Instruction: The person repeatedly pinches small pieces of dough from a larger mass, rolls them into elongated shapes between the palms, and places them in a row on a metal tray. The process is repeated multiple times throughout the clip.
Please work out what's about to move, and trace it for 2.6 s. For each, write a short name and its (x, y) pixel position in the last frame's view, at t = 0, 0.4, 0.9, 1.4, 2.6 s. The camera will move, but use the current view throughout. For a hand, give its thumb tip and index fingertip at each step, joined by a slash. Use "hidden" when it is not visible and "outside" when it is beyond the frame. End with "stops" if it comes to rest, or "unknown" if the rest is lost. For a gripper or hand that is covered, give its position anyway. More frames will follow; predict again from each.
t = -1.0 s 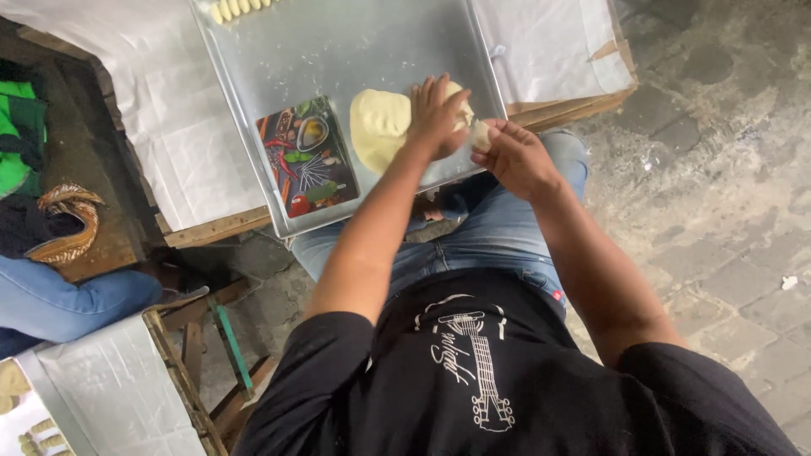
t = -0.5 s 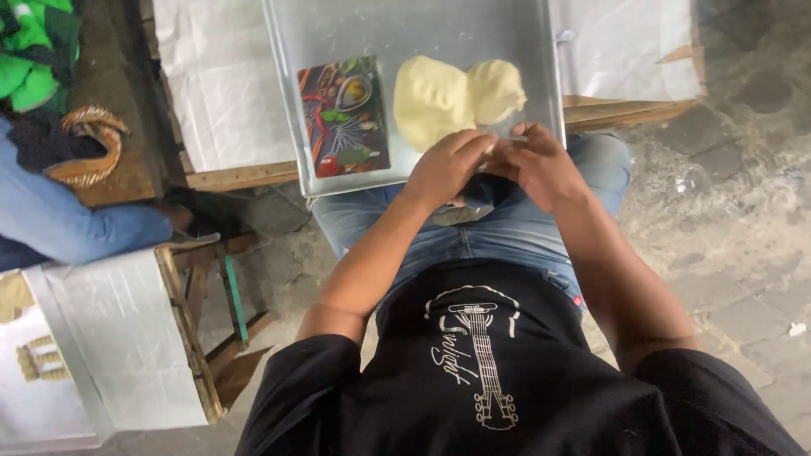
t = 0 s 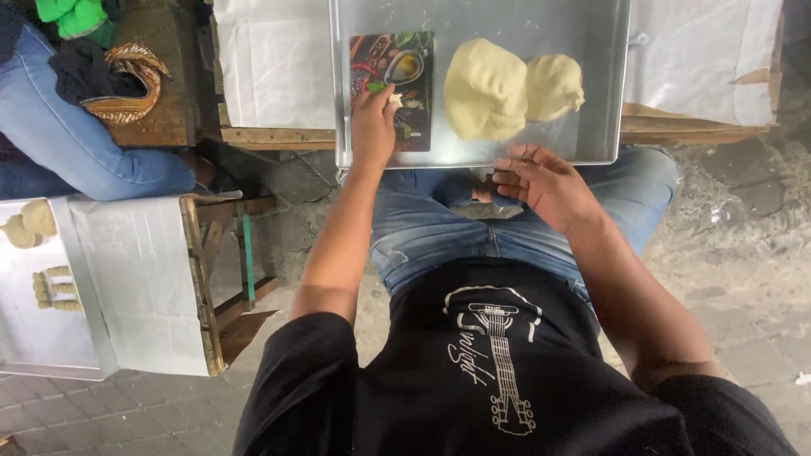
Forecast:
small pinched piece of dough: (395, 100) (397, 95) (484, 132) (497, 148) (485, 134)
left hand: (392, 101)/(392, 85) (392, 99)/(389, 80) (480, 137)/(491, 122) (483, 142)/(503, 129) (486, 138)/(492, 122)
right hand: (521, 166)/(513, 154) (527, 168)/(527, 162) (599, 105)/(596, 99) (586, 98)/(575, 101) (523, 182)/(527, 143)

